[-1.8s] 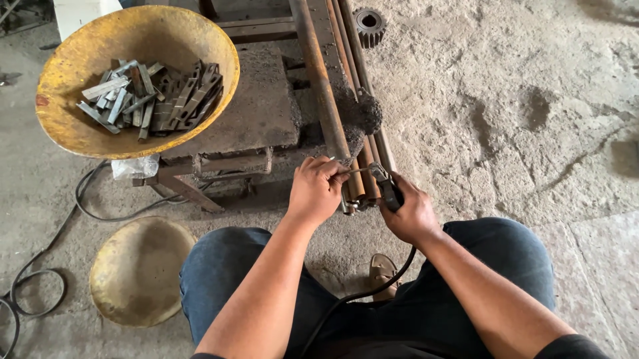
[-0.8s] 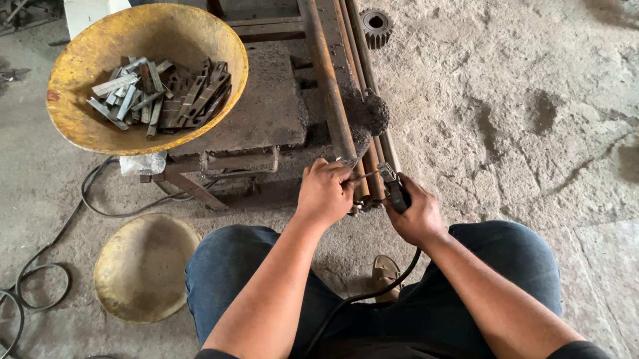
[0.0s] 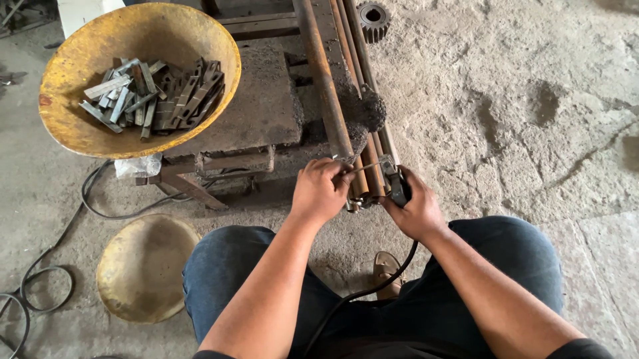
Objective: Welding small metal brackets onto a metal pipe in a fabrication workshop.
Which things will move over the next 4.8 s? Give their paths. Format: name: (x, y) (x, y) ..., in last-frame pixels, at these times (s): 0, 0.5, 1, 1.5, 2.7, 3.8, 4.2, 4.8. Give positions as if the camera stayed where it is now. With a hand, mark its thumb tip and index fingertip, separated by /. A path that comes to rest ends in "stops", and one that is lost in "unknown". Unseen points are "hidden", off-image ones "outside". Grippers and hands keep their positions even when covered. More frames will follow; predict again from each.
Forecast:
black welding electrode holder with rod: (394, 183) (397, 183) (438, 161) (439, 151) (434, 149) (437, 152) (437, 150) (445, 147)
left hand: (350, 174)/(348, 174) (348, 172)/(344, 171) (327, 163)/(325, 163) (321, 174)/(319, 173) (329, 168)/(329, 169) (332, 173)/(332, 174) stops
right hand: (381, 200)/(401, 166) (382, 200)/(403, 167) (426, 165)/(438, 152) (428, 149)/(435, 144) (424, 148)/(425, 152) (429, 146)/(425, 149) (430, 145)/(424, 147) (441, 135)/(451, 137)

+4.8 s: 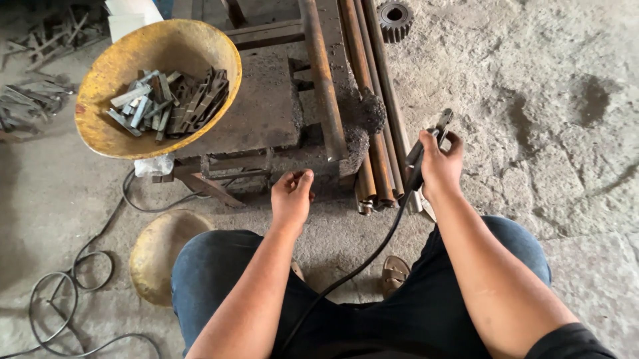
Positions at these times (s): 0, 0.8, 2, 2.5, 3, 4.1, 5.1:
black welding electrode holder with rod: (430, 145) (422, 136) (422, 132) (419, 130) (412, 132) (420, 135) (424, 135)
left hand: (310, 173)/(312, 176) (320, 175)/(321, 176) (319, 175)/(321, 176) (317, 175)/(318, 177) (317, 176)/(319, 177) (293, 164)/(281, 149) (178, 127)/(175, 123)
right hand: (423, 133)/(439, 134) (418, 129)/(424, 129) (416, 131)/(431, 126) (411, 132)/(429, 127) (397, 139)/(422, 126) (401, 143)/(426, 130) (408, 145)/(433, 133)

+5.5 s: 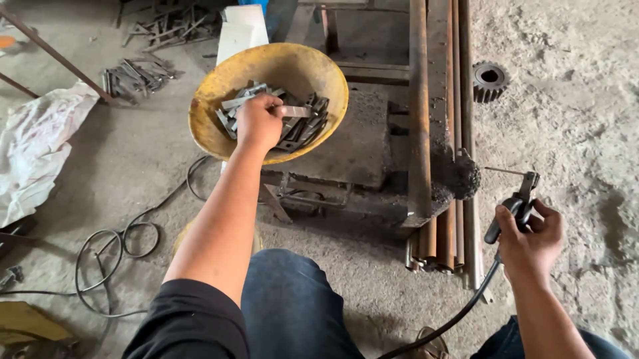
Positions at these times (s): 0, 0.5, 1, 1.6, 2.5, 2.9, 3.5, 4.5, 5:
black welding electrode holder with rod: (518, 206) (529, 207) (519, 209) (521, 211) (527, 212) (513, 208) (509, 204) (499, 205) (503, 206)
flat slotted metal bracket: (291, 112) (294, 93) (293, 108) hidden hidden hidden hidden hidden hidden
flat slotted metal bracket: hidden hidden hidden hidden hidden hidden (316, 153) (374, 190) (387, 199)
left hand: (283, 109)/(278, 102) (274, 103)/(273, 99) (274, 109)/(273, 107) (278, 140)/(272, 135) (289, 135)/(281, 125) (289, 130)/(278, 121) (306, 153)/(307, 159) (376, 218)/(375, 217) (382, 226)/(377, 224)
right hand: (500, 211)/(532, 206) (508, 209)/(543, 205) (498, 215)/(534, 210) (498, 218)/(532, 212) (505, 218)/(537, 212) (495, 215)/(524, 212) (483, 208)/(520, 201) (477, 210)/(515, 201) (477, 211)/(518, 203)

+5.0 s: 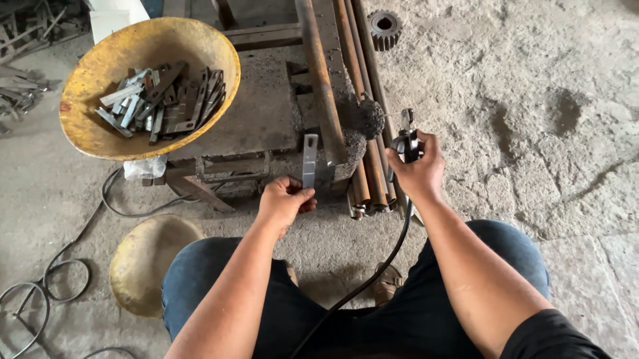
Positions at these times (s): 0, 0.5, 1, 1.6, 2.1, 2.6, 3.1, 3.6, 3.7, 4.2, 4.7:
black welding electrode holder with rod: (408, 143) (414, 143) (406, 148) (411, 156) (423, 152) (413, 152) (413, 152) (433, 156) (437, 152) (404, 189) (390, 191)
flat slotted metal bracket: (310, 164) (327, 174) (333, 190) (335, 191) (333, 192) (335, 191) (333, 192) (338, 178) (338, 179) (339, 176) (342, 172)
left hand: (311, 190)/(306, 190) (315, 199)/(308, 196) (311, 200)/(312, 196) (313, 201)/(312, 197) (310, 201)/(313, 197) (313, 201)/(313, 196) (314, 200)/(314, 196) (316, 189)/(316, 183) (316, 188)/(316, 184) (318, 182)/(318, 180) (318, 178)/(319, 177)
right hand: (389, 153)/(420, 137) (397, 151)/(421, 140) (394, 153)/(419, 143) (408, 143)/(418, 145) (418, 140)/(431, 141) (407, 144)/(423, 142) (408, 145)/(420, 144) (425, 146)/(445, 143) (429, 147)/(449, 144) (384, 206)/(413, 184) (384, 206)/(398, 181)

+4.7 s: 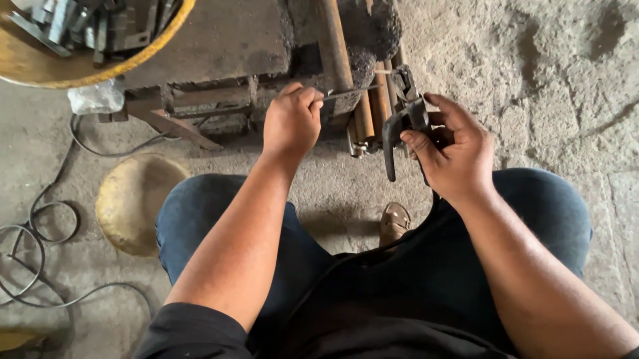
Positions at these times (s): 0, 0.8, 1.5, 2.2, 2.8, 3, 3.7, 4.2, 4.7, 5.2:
black welding electrode holder with rod: (411, 115) (399, 120) (395, 123) (390, 122) (395, 124) (393, 124) (447, 106) (451, 93) (402, 119) (397, 120)
right hand: (404, 133)/(423, 101) (397, 141)/(410, 112) (390, 143)/(404, 112) (385, 140)/(398, 112) (392, 141)/(402, 114) (389, 143)/(401, 114) (461, 101)/(460, 83) (458, 100)/(458, 84) (404, 141)/(415, 108) (399, 143)/(408, 111)

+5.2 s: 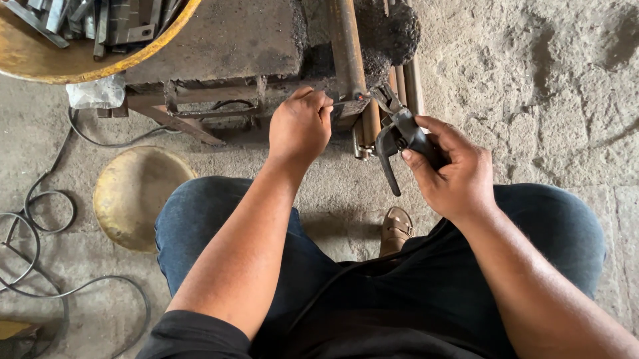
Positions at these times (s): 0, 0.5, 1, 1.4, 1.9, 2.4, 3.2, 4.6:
black welding electrode holder with rod: (406, 128) (407, 131) (420, 124) (443, 103) (467, 83) (443, 87) (407, 87) (379, 89)
left hand: (327, 104)/(326, 107) (329, 103)/(327, 110) (326, 114)/(320, 110) (329, 105)/(327, 105) (327, 109)/(325, 101) (324, 107)/(313, 108) (334, 147)/(307, 144) (349, 191)/(339, 187)
right hand: (407, 152)/(419, 120) (408, 152)/(417, 120) (419, 146)/(431, 115) (442, 126)/(461, 99) (449, 120)/(469, 92) (444, 123)/(460, 98) (427, 112)/(430, 86) (400, 106)/(401, 81)

